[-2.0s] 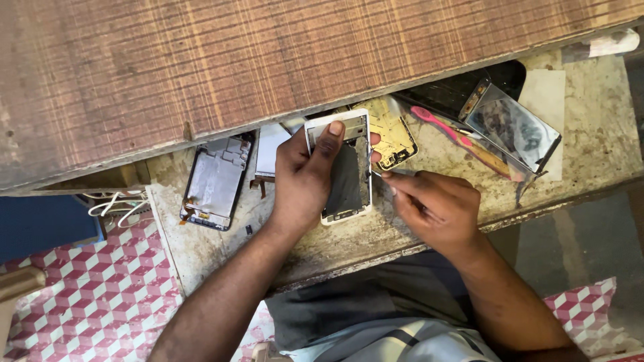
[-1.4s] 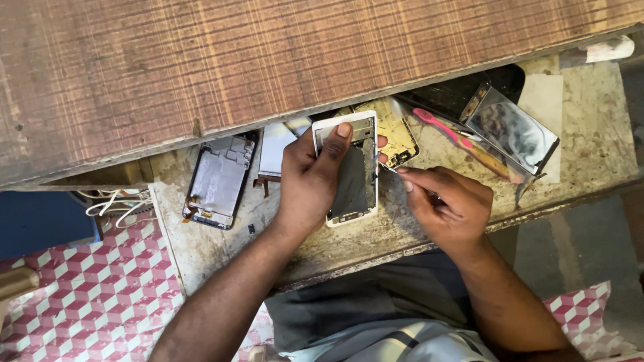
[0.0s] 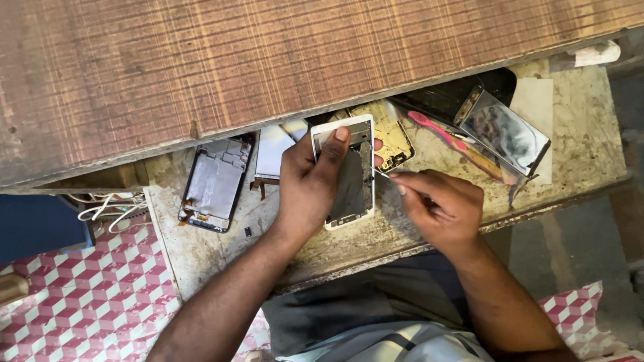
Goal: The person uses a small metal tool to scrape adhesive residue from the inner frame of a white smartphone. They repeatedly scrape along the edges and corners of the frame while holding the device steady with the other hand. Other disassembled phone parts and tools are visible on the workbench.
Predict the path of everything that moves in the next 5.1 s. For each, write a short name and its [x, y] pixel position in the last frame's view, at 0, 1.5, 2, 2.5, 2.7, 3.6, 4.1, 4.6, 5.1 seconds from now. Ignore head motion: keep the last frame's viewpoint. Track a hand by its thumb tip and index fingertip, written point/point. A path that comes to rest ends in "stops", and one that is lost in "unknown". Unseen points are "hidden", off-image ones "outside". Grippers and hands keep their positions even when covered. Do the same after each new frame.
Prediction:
white smartphone frame: [344, 172] [325, 173] [334, 173] [337, 177] [336, 177] [345, 171] [349, 174] [351, 175] [346, 177]
small metal scraping tool: [387, 176] [374, 193] [375, 187] [379, 190] [384, 188] [377, 193] [384, 186] stops
left hand: [343, 131]/[364, 135] [318, 136]/[332, 140] [327, 132]/[341, 125] [330, 136]/[348, 139] [332, 137]/[349, 139] [349, 131]/[367, 142] [349, 134]/[365, 140] stops
right hand: [403, 187]/[399, 177] [386, 200]/[386, 194] [387, 203]/[387, 190] [384, 204]/[388, 192] [386, 201]/[391, 193] [387, 196]/[390, 189] stops

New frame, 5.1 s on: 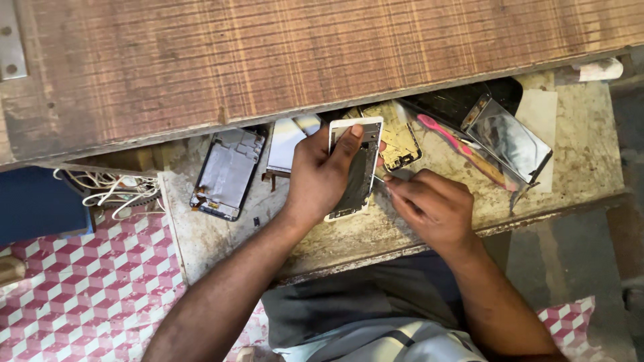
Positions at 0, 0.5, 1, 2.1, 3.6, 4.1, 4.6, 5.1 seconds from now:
white smartphone frame: [352, 169] [349, 169] [350, 168] [366, 152] [350, 172] [344, 176] [342, 174] [332, 169]
small metal scraping tool: [383, 181] [377, 187] [380, 188] [380, 185] [381, 185] [369, 207] [389, 192] [401, 169]
left hand: [360, 129]/[372, 137] [358, 131]/[367, 139] [356, 128]/[369, 135] [368, 120]/[374, 127] [355, 134]/[365, 142] [347, 138]/[362, 149] [346, 131]/[349, 155] [336, 130]/[351, 145]
right hand: [389, 187]/[393, 183] [383, 193]/[386, 189] [386, 195]/[389, 188] [394, 187]/[389, 187] [394, 188]/[387, 187] [380, 204]/[378, 203] [377, 195]/[382, 196] [401, 170]/[398, 169]

